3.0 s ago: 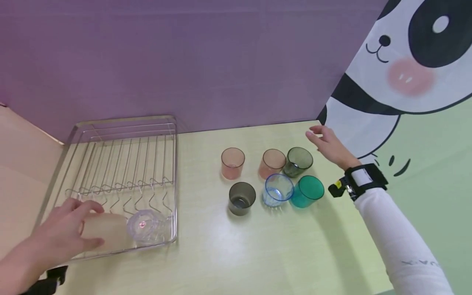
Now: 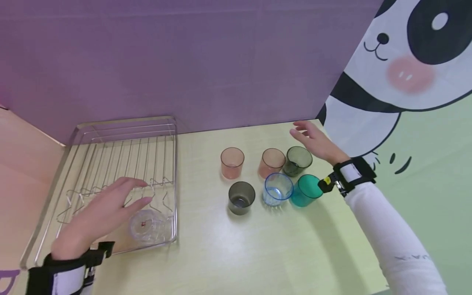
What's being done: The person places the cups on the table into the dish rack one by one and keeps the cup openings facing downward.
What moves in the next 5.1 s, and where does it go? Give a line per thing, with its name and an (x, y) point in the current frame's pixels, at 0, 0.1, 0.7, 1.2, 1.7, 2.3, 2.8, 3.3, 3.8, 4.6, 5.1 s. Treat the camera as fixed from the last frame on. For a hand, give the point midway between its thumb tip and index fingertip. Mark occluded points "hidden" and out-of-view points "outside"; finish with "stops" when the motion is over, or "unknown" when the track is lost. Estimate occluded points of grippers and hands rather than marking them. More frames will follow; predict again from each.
left hand: (151, 191) (155, 189) (170, 182) (177, 171) (179, 163) stops
right hand: (294, 127) (293, 128) (289, 131) (284, 139) (285, 144) (289, 157) (289, 165) (289, 159) stops

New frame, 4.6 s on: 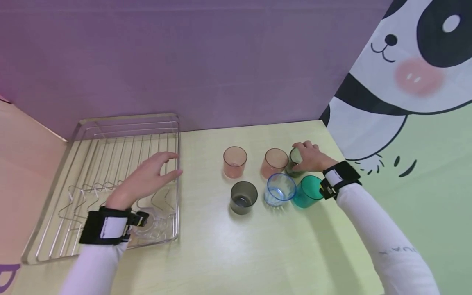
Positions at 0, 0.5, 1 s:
left hand: (182, 162) (188, 159) (174, 145)

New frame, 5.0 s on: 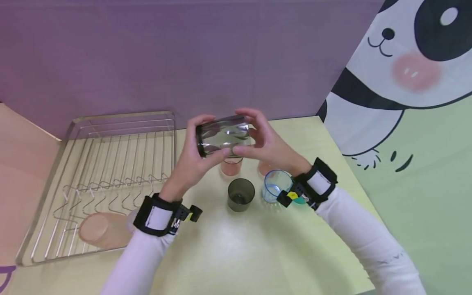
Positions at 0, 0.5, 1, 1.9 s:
tall smoky gray-green glass: (223, 136) (221, 137) (211, 136) (158, 138)
left hand: (222, 135) (220, 136) (210, 135) (158, 135)
right hand: (237, 128) (234, 129) (243, 123) (265, 114)

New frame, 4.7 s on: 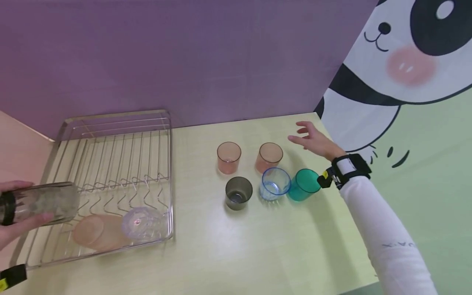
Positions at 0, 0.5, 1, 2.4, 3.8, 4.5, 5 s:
tall smoky gray-green glass: hidden (44, 216) (49, 224) (64, 234) (66, 233) (61, 240) hidden
right hand: (294, 130) (295, 134) (296, 135) (295, 144) (296, 143) (297, 138) (291, 137)

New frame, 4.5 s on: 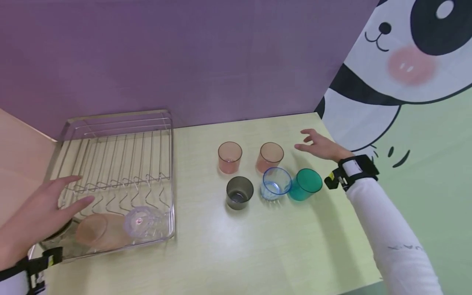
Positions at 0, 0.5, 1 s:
left hand: (88, 184) (120, 175) (141, 172)
right hand: (298, 138) (292, 137) (287, 140)

